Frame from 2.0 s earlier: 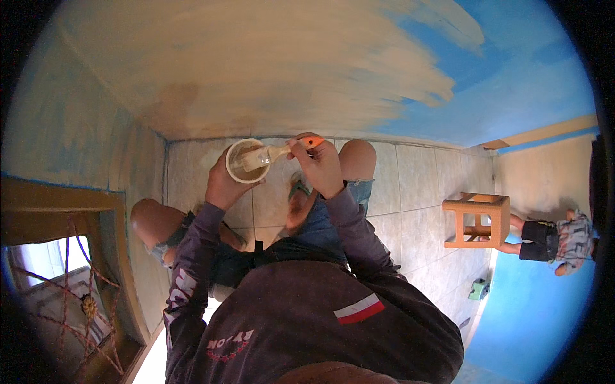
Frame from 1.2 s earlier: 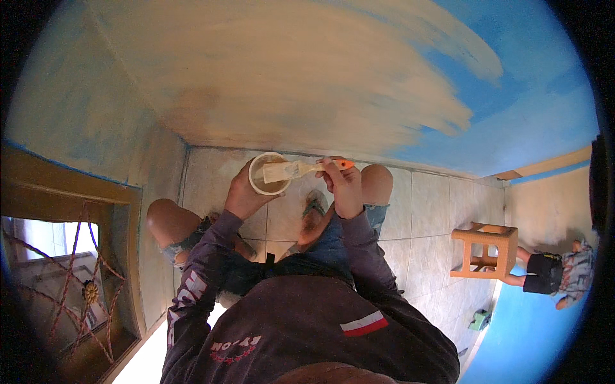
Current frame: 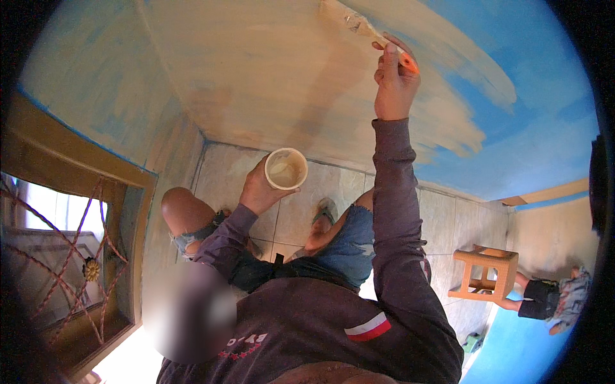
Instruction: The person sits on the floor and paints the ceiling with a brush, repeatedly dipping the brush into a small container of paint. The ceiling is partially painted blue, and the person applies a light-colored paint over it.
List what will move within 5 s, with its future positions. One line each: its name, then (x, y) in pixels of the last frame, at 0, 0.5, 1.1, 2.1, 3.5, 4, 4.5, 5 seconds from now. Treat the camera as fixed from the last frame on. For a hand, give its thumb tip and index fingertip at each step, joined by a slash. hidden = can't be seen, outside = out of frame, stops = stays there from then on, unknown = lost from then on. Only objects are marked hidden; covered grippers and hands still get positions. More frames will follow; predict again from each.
paintbrush with orange-tipped handle: (371, 32) (477, 90) (348, 31) (456, 88) (430, 68) (337, 21) (486, 103) (317, 14)
right hand: (391, 46)/(384, 39) (493, 113)/(492, 102) (363, 40)/(362, 31) (468, 109)/(468, 96) (437, 84)/(438, 69) (360, 34)/(360, 23) (493, 121)/(494, 110) (336, 29)/(336, 18)

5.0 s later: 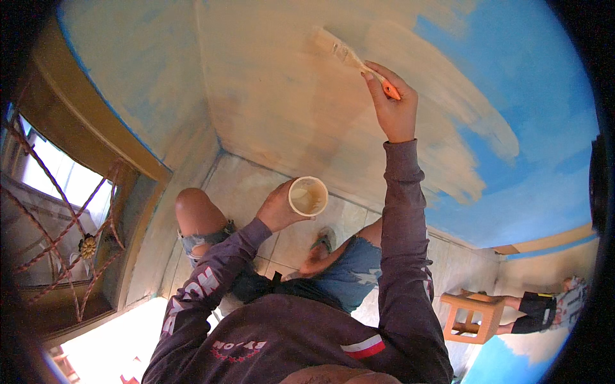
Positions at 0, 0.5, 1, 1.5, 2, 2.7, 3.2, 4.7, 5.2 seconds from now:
paintbrush with orange-tipped handle: (357, 63) (454, 126) (491, 173) (473, 153) (475, 164) (500, 203) (433, 141) (454, 144) (506, 209)
right hand: (371, 79)/(372, 69) (464, 141)/(465, 132) (496, 188)/(495, 180) (482, 167)/(481, 159) (482, 174)/(481, 165) (496, 208)/(501, 205) (429, 150)/(438, 142) (455, 155)/(459, 148) (505, 214)/(508, 212)

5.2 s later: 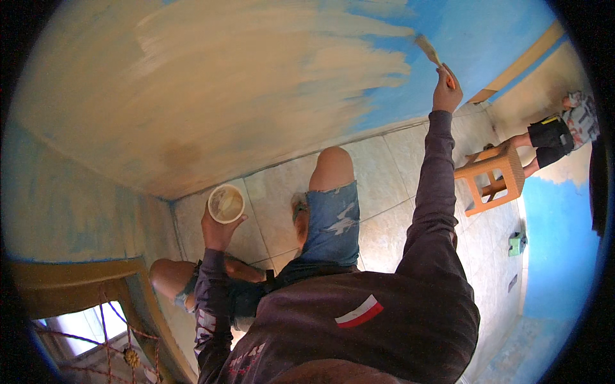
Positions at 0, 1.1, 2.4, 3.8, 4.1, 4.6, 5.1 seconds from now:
paintbrush with orange-tipped handle: (437, 61) (416, 52) (436, 56) (427, 44) (443, 55) (330, 78) (423, 68)
right hand: (440, 67)/(441, 63) (424, 64)/(423, 57) (444, 62)/(442, 58) (438, 53)/(435, 48) (441, 61)/(446, 59) (339, 88)/(341, 78) (425, 75)/(426, 70)

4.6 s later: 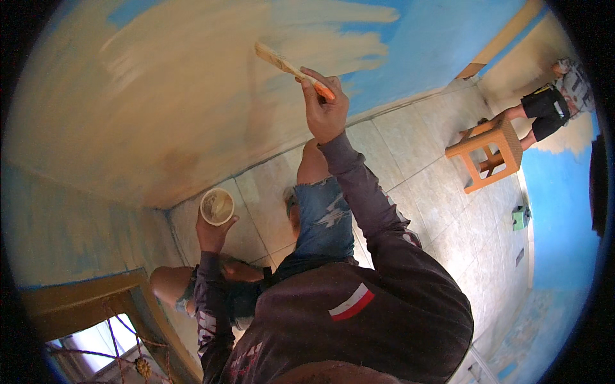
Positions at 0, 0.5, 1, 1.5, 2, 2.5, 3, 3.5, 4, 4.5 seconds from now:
small white paint cup: (217, 206) (215, 204) (179, 179) (179, 173) (183, 164) (184, 166) (188, 169) (186, 165) (180, 163) (169, 162)
paintbrush with orange-tipped handle: (295, 72) (395, 49) (320, 89) (324, 127) (276, 111) (180, 151) (177, 159) (185, 145) (196, 144) (195, 139)
left hand: (236, 217)/(213, 199) (235, 216)/(209, 197) (199, 193)/(176, 171) (196, 188)/(173, 162) (199, 182)/(176, 156) (201, 186)/(178, 153) (205, 191)/(181, 156) (204, 186)/(179, 153) (198, 181)/(175, 154) (189, 175)/(164, 155)
right hand: (305, 81)/(306, 71) (398, 56)/(399, 50) (337, 94)/(334, 90) (342, 125)/(335, 126) (293, 104)/(281, 106) (174, 143)/(183, 139) (170, 157)/(185, 148) (179, 132)/(189, 132) (199, 126)/(202, 126) (202, 122)/(204, 126)

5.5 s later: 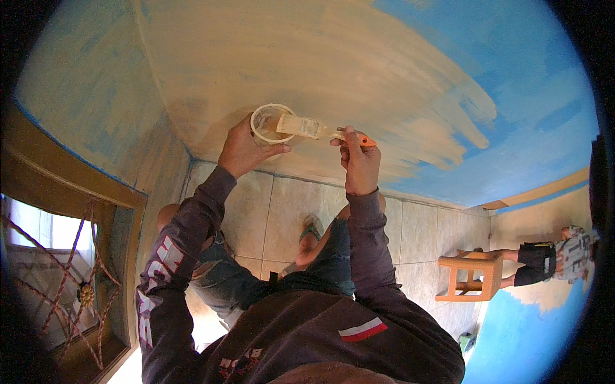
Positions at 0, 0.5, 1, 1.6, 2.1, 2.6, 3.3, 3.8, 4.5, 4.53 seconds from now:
paintbrush with orange-tipped handle: (325, 132) (330, 128) (415, 36) (479, 86) (475, 76) (427, 36) (508, 124) (449, 45) (464, 78) (469, 83)
left hand: (288, 148)/(270, 115) (287, 149)/(269, 116) (286, 148)/(269, 116) (285, 151)/(268, 119) (282, 151)/(266, 120) (281, 154)/(266, 121) (284, 154)/(269, 121) (282, 156)/(268, 123) stops
right hand: (351, 128)/(339, 131) (358, 126)/(346, 129) (440, 54)/(426, 48) (493, 105)/(489, 95) (492, 98)/(485, 87) (452, 53)/(445, 44) (518, 141)/(514, 131) (465, 68)/(459, 56) (475, 95)/(474, 83) (481, 101)/(480, 89)

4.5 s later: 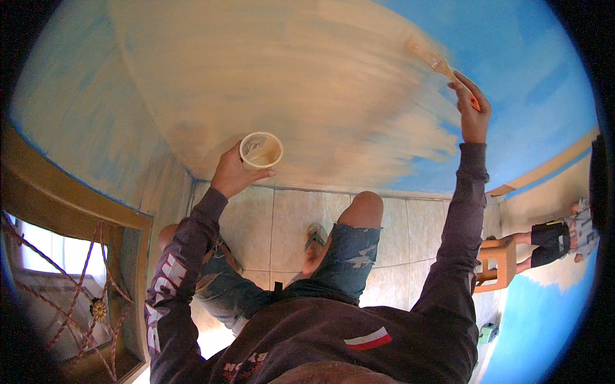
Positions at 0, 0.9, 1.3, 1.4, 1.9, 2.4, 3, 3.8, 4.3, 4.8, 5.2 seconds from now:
paintbrush with orange-tipped handle: (444, 69) (362, 18) (448, 55) (471, 72) (515, 123) (449, 64) (360, 14) (500, 111) (481, 98) (454, 77) (487, 112)
right hand: (459, 84)/(456, 73) (379, 32)/(375, 23) (463, 70)/(459, 61) (482, 86)/(478, 77) (517, 131)/(521, 125) (444, 67)/(450, 59) (369, 29)/(369, 20) (508, 123)/(506, 117) (480, 100)/(484, 95) (462, 91)/(462, 80) (494, 123)/(492, 117)

